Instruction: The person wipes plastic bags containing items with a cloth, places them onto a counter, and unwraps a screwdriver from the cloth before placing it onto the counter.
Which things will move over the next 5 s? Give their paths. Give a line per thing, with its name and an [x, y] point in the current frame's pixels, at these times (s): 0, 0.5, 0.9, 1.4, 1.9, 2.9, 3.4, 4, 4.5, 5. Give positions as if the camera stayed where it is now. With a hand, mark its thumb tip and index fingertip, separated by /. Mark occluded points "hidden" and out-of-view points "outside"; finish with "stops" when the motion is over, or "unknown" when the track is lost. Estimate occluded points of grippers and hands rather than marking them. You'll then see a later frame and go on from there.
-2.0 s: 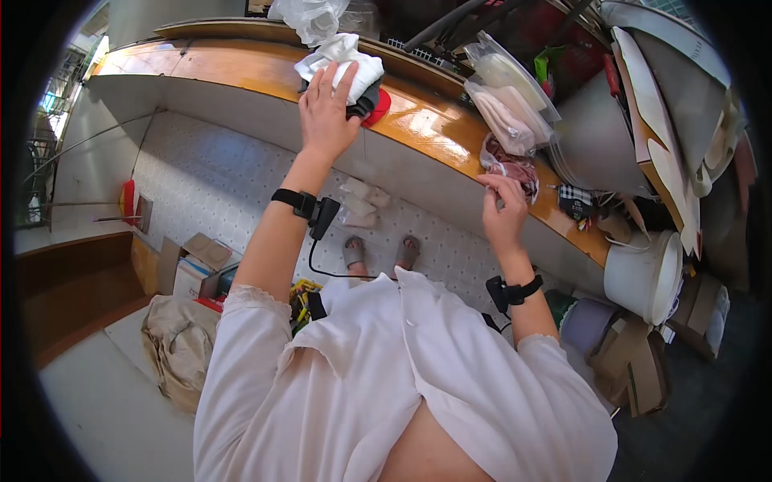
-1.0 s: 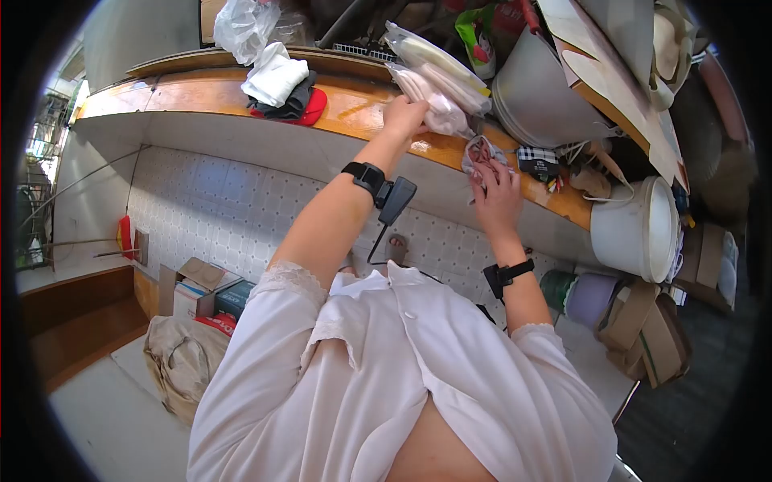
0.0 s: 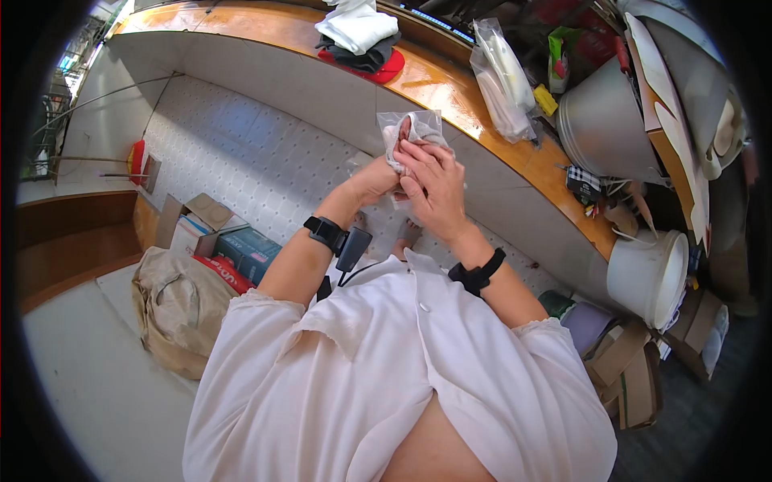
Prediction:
red and grey patterned cloth: [413, 137] [450, 126] [423, 156] [401, 167] [400, 149] [411, 126] [449, 145] [389, 134] [412, 127] [470, 148]
clear bag of pink socks: [404, 130] [407, 190] [391, 210] [405, 124] [384, 151] [390, 179] [399, 165] [401, 125] [409, 167] [399, 140]
left hand: [421, 168]/[432, 155] [410, 200]/[422, 181] [411, 199]/[414, 190] [382, 108]/[430, 129] [381, 127]/[406, 117] [389, 140]/[408, 139] [370, 137]/[393, 145] [383, 142]/[391, 134] [372, 148]/[387, 135] [336, 130]/[332, 127]
right hand: [403, 181]/[399, 156] [461, 105]/[437, 100] [410, 158]/[421, 152] [385, 197]/[372, 167] [403, 113]/[396, 85] [425, 103]/[407, 108] [447, 116]/[450, 126] [383, 162]/[380, 130] [467, 128]/[422, 131] [443, 151]/[453, 140]

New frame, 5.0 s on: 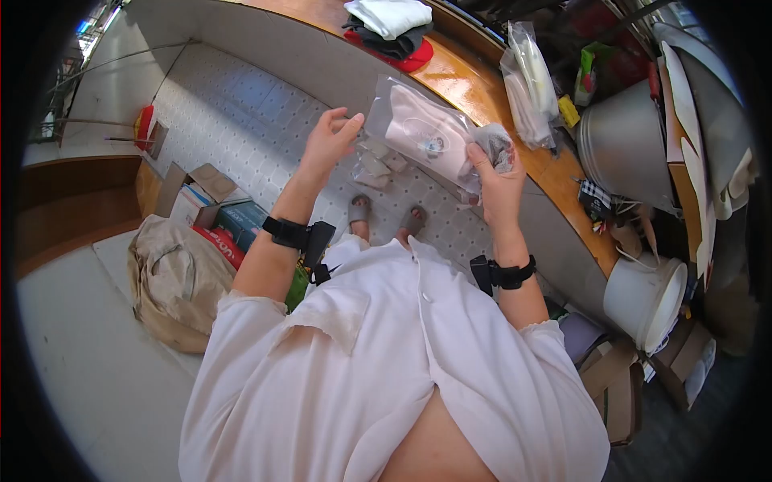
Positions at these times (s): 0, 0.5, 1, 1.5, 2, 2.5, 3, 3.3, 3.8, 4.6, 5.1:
red and grey patterned cloth: [492, 151] [466, 179] [382, 141] [456, 78] [482, 189] [548, 89] [580, 135] [498, 136] [400, 143] [390, 119] [442, 144]
clear bag of pink socks: [422, 133] [361, 134] [401, 125] [409, 149] [474, 71] [480, 93] [460, 75] stops
clear bag of white dotted socks: [533, 70] [533, 70] [533, 70] [533, 70] [533, 70] [532, 57] [563, 71] [493, 90] [387, 73] [390, 112] [391, 133]
left hand: [356, 114]/[351, 110] [343, 111]/[365, 111] [366, 125]/[399, 117] [380, 98]/[432, 105] [469, 69]/[462, 52] [485, 125]/[514, 118] [521, 107]/[520, 78] [473, 105]/[519, 113] [377, 79]/[419, 79] [375, 123]/[405, 125] [339, 120]/[377, 136]
right hand: [466, 150]/[476, 140] [478, 162]/[476, 154] [386, 171]/[384, 157] [444, 99]/[441, 89] [515, 170]/[497, 163] [534, 91]/[556, 78] [580, 131]/[595, 117] [476, 158]/[490, 128] [391, 170]/[385, 143] [387, 86]/[381, 69] [435, 104]/[442, 101]

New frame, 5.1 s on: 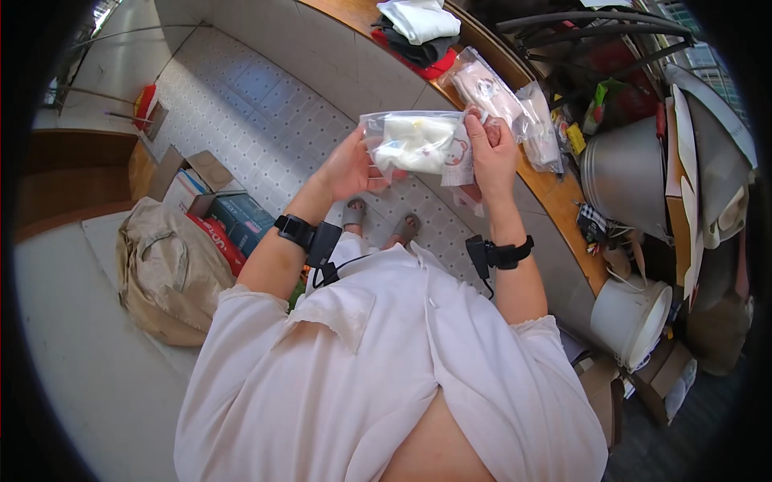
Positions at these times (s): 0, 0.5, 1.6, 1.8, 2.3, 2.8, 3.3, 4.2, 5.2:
red and grey patterned cloth: [468, 159] [425, 151] [415, 105] [398, 130] [419, 187] [437, 174] [495, 183] [581, 202] [517, 269]
clear bag of white dotted socks: [416, 142] [383, 136] [400, 183] [386, 189] [356, 128] [396, 145] [469, 153] [491, 94] [490, 100]
clear bag of pale pink socks: [538, 128] [538, 128] [538, 128] [538, 128] [538, 128] [538, 128] [538, 128] [538, 128] [530, 188]
left hand: [369, 123]/[403, 143] [366, 110]/[405, 106] [385, 132]/[418, 128] [382, 126]/[409, 117] [334, 103]/[368, 80] [374, 109]/[388, 110] [466, 136]/[463, 138] [495, 97]/[476, 83] [532, 181]/[539, 191]
right hand: [468, 121]/[472, 119] [417, 182]/[424, 140] [407, 105]/[400, 84] [398, 127]/[393, 106] [451, 164]/[431, 152] [411, 184]/[429, 163] [476, 193]/[487, 175] [587, 188]/[602, 184] [547, 245]/[540, 235]

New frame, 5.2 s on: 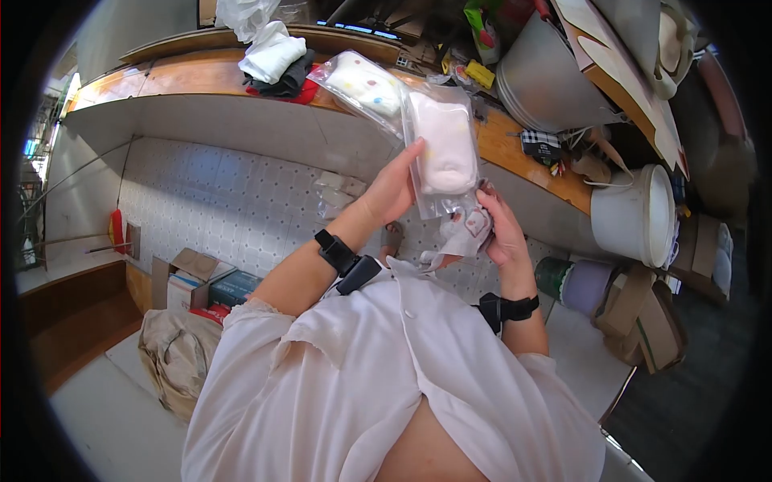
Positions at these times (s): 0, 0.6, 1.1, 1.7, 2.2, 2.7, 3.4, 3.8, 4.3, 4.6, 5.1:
red and grey patterned cloth: [466, 231] [471, 103] [443, 115] [377, 222] [466, 255] [424, 258] [391, 301] [344, 253] [326, 277] [291, 243] [291, 253]
clear bag of pale pink socks: [443, 147] [452, 162] [428, 186] [400, 249] [439, 284] [406, 287] [352, 219] [328, 200] [282, 199] [318, 234] [346, 249]
left hand: [425, 142]/[446, 146] [434, 155]/[456, 155] [406, 156]/[432, 155] [399, 240]/[415, 216] [444, 272]/[448, 266] [401, 288]/[411, 272] [326, 251]/[357, 218] [340, 263]/[359, 240] [314, 265]/[325, 237] [321, 276]/[326, 242] [317, 286]/[331, 252]
right hand: [482, 193]/[474, 186] [478, 109]/[475, 94] [450, 118]/[451, 102] [383, 247]/[373, 199] [464, 267]/[466, 259] [436, 264]/[424, 255] [403, 309]/[386, 298] [363, 276]/[343, 248] [349, 304]/[321, 272] [300, 255]/[281, 217] [282, 251]/[270, 226]

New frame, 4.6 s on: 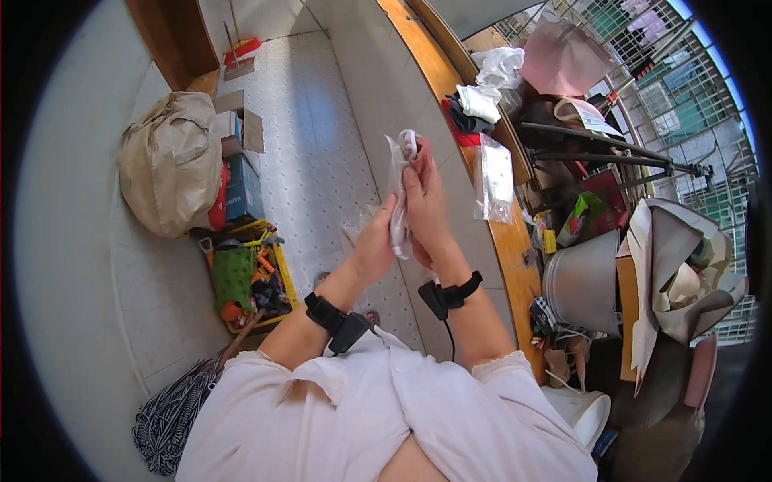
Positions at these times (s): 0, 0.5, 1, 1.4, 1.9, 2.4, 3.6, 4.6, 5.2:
red and grey patterned cloth: [408, 163] [392, 169] [439, 200] [421, 195] [436, 232] [416, 221] [373, 211] [397, 207] [362, 197]
clear bag of pale pink socks: [397, 193] [392, 223] [364, 204] [399, 253] [413, 281] [390, 257] [361, 253] [333, 207] [337, 179]
left hand: [393, 196]/[415, 189] [379, 199]/[404, 201] [318, 186]/[364, 186] [400, 224]/[417, 220] [407, 257]/[427, 240] [390, 218]/[410, 214] [335, 215]/[365, 219] [306, 177]/[333, 170] [338, 161]/[359, 168]
right hand: [411, 168]/[417, 150] [401, 158]/[400, 148] [492, 190]/[475, 167] [404, 213]/[412, 188] [448, 212]/[433, 214] [402, 240]/[403, 218] [405, 267]/[393, 248] [425, 176]/[398, 167] [375, 152]/[359, 159]

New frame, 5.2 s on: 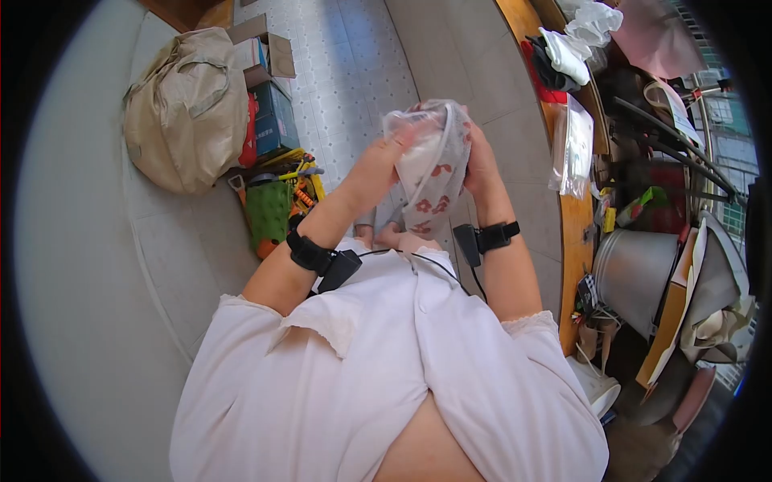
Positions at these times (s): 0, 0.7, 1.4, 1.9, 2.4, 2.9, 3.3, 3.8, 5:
red and grey patterned cloth: [437, 163] [472, 154] [437, 74] [462, 70] [439, 111] [390, 146] [379, 159] [391, 167] [389, 179]
clear bag of pale pink socks: [413, 147] [430, 31] outside outside hidden hidden hidden hidden hidden
clear bags of cream socks: [418, 145] [418, 145] [418, 145] [418, 145] [418, 145] [418, 145] [418, 145] [412, 148] [398, 157]
left hand: [416, 128]/[439, 131] outside outside outside [418, 91]/[413, 96] [384, 142]/[387, 139] [371, 154]/[375, 157] [388, 157]/[387, 162] [388, 171]/[386, 175]
right hand: [456, 109]/[434, 113] [490, 120]/[485, 115] [458, 60]/[448, 69] [475, 71]/[464, 79] [431, 111]/[431, 118] [397, 136]/[394, 153] [424, 155]/[433, 165] [412, 158]/[417, 163] [403, 167]/[404, 170]

